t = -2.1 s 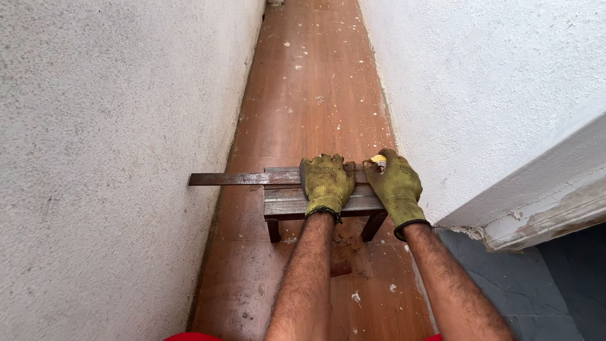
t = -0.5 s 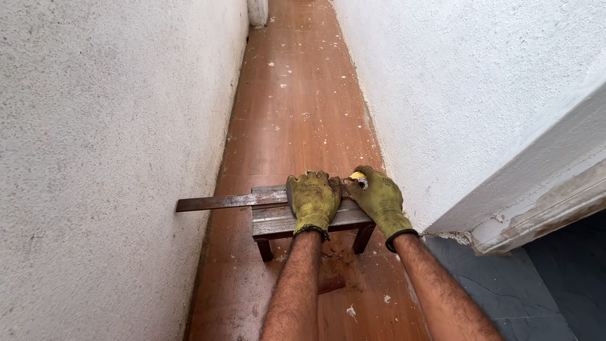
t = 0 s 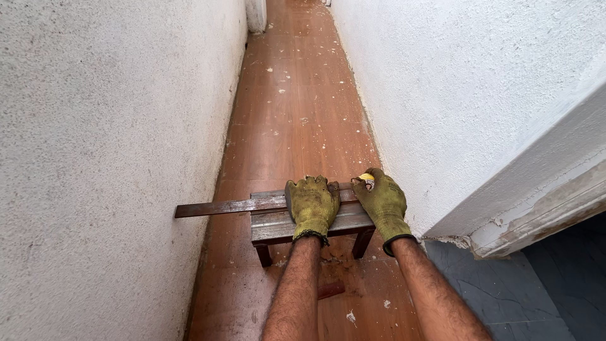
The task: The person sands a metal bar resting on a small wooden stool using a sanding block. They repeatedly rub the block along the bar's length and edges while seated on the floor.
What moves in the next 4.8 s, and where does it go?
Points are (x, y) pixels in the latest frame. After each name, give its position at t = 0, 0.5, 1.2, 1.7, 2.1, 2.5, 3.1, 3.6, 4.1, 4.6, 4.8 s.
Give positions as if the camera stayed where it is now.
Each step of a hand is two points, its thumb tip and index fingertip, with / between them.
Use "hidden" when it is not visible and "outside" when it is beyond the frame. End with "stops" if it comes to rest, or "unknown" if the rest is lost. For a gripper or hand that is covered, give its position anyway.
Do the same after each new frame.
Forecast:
left hand: (335, 181)/(321, 186) (334, 185)/(320, 189) (334, 185)/(320, 190) (335, 185)/(320, 187) (335, 185)/(320, 189) (334, 186)/(320, 190) (344, 200)/(335, 190) stops
right hand: (355, 187)/(369, 179) (350, 181)/(366, 172) (348, 183)/(361, 168) (343, 188)/(358, 176) (344, 188)/(356, 172) (347, 188)/(362, 172) (354, 190)/(368, 172) (353, 180)/(370, 161) (357, 182)/(371, 166) (362, 195)/(373, 173) (362, 183)/(377, 160)

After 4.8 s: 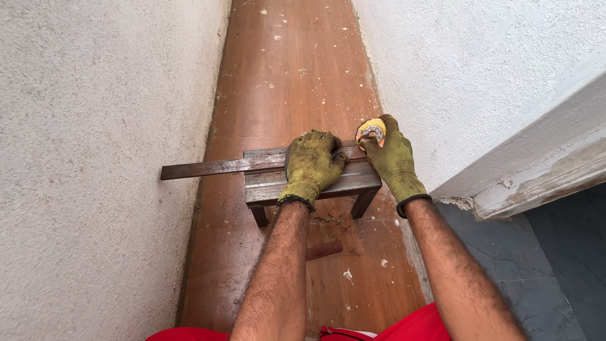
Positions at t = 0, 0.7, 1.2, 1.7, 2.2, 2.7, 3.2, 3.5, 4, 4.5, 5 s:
right hand: (366, 136)/(385, 111) (369, 143)/(384, 122) (366, 147)/(381, 123) (372, 137)/(380, 120) (377, 135)/(388, 114) (372, 134)/(382, 113) (372, 139)/(381, 112) (368, 126)/(374, 99) (369, 128)/(372, 106) (375, 133)/(377, 110) (373, 133)/(379, 108)

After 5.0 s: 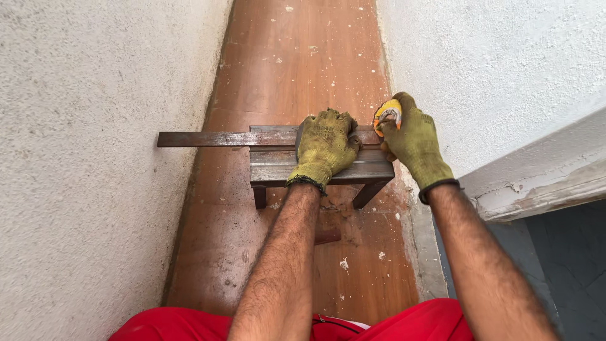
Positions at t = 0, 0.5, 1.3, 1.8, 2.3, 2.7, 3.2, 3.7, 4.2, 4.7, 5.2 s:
yellow and orange sanding disc: (388, 117) (397, 121) (384, 112) (396, 122) (396, 127) (381, 120) (390, 126) (395, 124) (374, 108) (397, 123) (391, 119)
right hand: (393, 124)/(403, 97) (397, 123)/(407, 99) (389, 120)/(396, 93) (399, 130)/(404, 101) (396, 130)/(404, 101) (379, 129)/(383, 101) (393, 136)/(392, 105) (398, 132)/(405, 103) (373, 132)/(385, 100) (397, 125)/(406, 99) (391, 125)/(399, 95)

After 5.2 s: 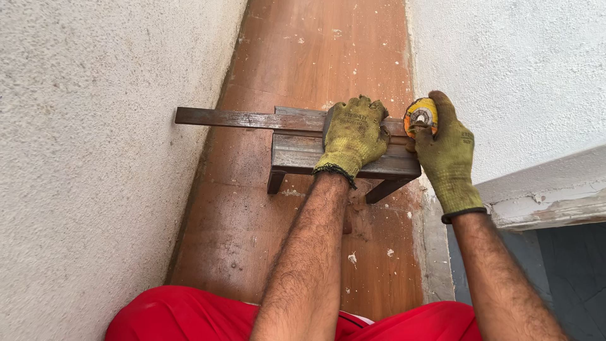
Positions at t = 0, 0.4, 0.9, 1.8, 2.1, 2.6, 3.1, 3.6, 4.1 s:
yellow and orange sanding disc: (421, 117) (411, 107) (409, 108) (418, 130) (413, 124) (414, 119) (435, 138) (394, 90) (453, 78)
left hand: (384, 130)/(379, 115) (383, 132)/(378, 118) (383, 134)/(379, 119) (381, 132)/(378, 117) (382, 132)/(377, 115) (381, 129)/(374, 117) (374, 122)/(376, 119) (369, 130)/(368, 116) (379, 131)/(371, 119)
right hand: (420, 124)/(433, 93) (415, 119)/(426, 89) (416, 121)/(424, 99) (413, 126)/(426, 104) (409, 131)/(422, 109) (409, 124)/(426, 102) (469, 123)/(452, 117) (423, 79)/(408, 73) (486, 73)/(468, 64)

